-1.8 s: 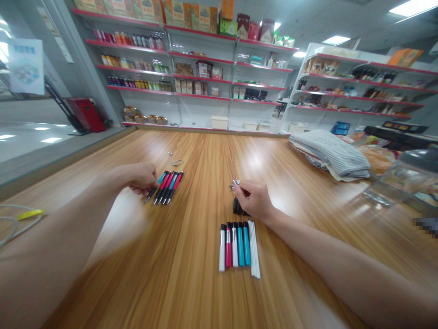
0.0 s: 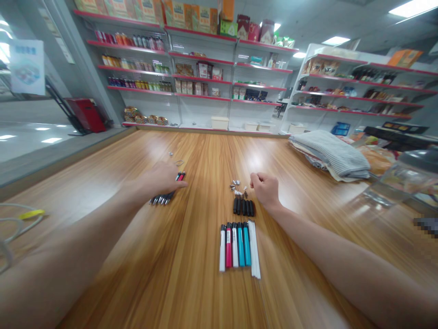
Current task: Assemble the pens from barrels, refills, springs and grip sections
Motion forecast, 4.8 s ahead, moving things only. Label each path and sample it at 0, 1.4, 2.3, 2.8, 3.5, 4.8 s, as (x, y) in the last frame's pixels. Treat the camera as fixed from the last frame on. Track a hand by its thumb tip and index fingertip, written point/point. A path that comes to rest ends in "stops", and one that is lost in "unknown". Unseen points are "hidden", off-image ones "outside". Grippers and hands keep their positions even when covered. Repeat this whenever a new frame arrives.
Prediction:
white pen barrel: (222, 248) (214, 188) (219, 188) (205, 176) (224, 192) (224, 195)
right hand: (254, 175)/(253, 188) (247, 187)/(245, 186) (246, 187)/(242, 187) (246, 185)/(247, 187) (237, 192)/(229, 184) (232, 196)/(232, 190)

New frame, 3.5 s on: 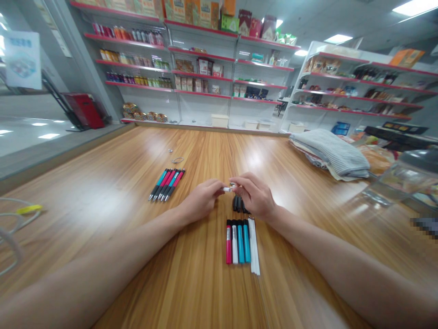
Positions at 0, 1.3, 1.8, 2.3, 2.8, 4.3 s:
white pen barrel: (224, 189) (225, 193) (221, 188) (214, 193) hidden hidden
thin white pen refill: (257, 246) (257, 246) (257, 246) (266, 253) (295, 217) (231, 191)
right hand: (237, 189)/(230, 181) (232, 194)/(232, 187) (258, 224)/(275, 229) (260, 233)/(273, 231) (276, 210)/(281, 209) (238, 196)/(238, 197)

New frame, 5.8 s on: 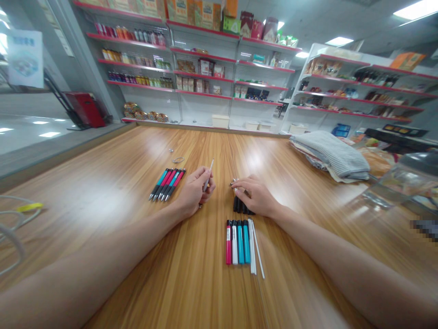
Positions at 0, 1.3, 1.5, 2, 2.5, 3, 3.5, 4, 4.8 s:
white pen barrel: (205, 186) hidden hidden hidden hidden hidden hidden hidden (224, 186)
thin white pen refill: (209, 172) (222, 182) (221, 181) (223, 180) (231, 189) (232, 192) hidden hidden hidden
left hand: (211, 172)/(212, 178) (219, 185)/(216, 192) (220, 184)/(216, 192) (220, 186)/(218, 193) (227, 192)/(226, 197) (229, 194)/(226, 199) (230, 193)/(229, 197) (227, 186)/(226, 193) (227, 188)/(226, 191)
right hand: (238, 192)/(232, 188) (250, 189)/(251, 190) (250, 192)/(251, 192) (254, 183)/(252, 185) (246, 186)/(242, 186) (246, 188)/(243, 189) (241, 187)/(238, 189) (243, 186)/(238, 185) (238, 192)/(230, 192)

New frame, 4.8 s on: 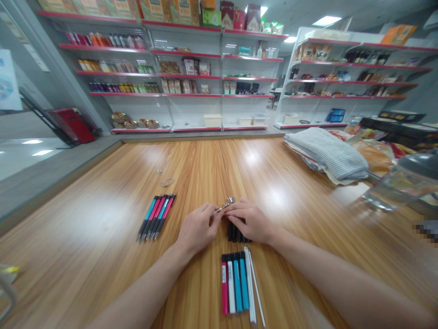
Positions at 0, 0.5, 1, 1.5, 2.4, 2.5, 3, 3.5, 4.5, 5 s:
white pen barrel: (217, 211) (216, 215) hidden hidden hidden hidden hidden hidden hidden (217, 221)
black pen grip section: (245, 231) (245, 231) (245, 231) (245, 231) (245, 231) (245, 231) (248, 224) (243, 204) (239, 210) (228, 218)
left hand: (220, 214)/(219, 215) (222, 215)/(222, 216) (222, 215)/(225, 213) (221, 214)/(223, 217) (221, 214)/(221, 217) (221, 215)/(221, 217) (221, 215)/(221, 218) (222, 216)/(222, 219) (223, 217)/(222, 221) (228, 223)/(227, 217)
right hand: (232, 218)/(223, 219) (232, 217)/(226, 215) (238, 210)/(234, 212) (241, 206)/(237, 208) (246, 219)/(254, 220) (251, 227)/(253, 222) (253, 221)/(254, 220) (250, 206)/(250, 205) (248, 210)/(247, 209) (237, 218)/(233, 216)

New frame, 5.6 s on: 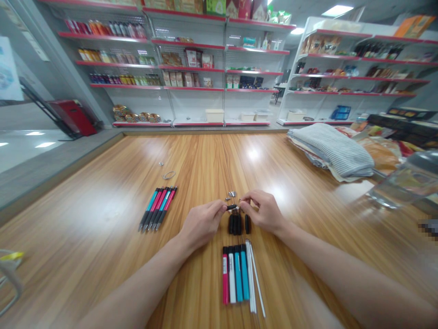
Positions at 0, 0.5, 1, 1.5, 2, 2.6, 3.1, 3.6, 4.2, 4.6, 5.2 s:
left hand: (226, 211)/(227, 210) (232, 220)/(229, 208) (228, 214)/(227, 212) stops
right hand: (243, 205)/(243, 206) (237, 213)/(236, 212) (239, 210)/(238, 208) (242, 201)/(242, 201) (242, 201)/(241, 201) (240, 206)/(235, 203) (240, 207)/(233, 205) (240, 206)/(236, 207) (240, 206)/(237, 209) stops

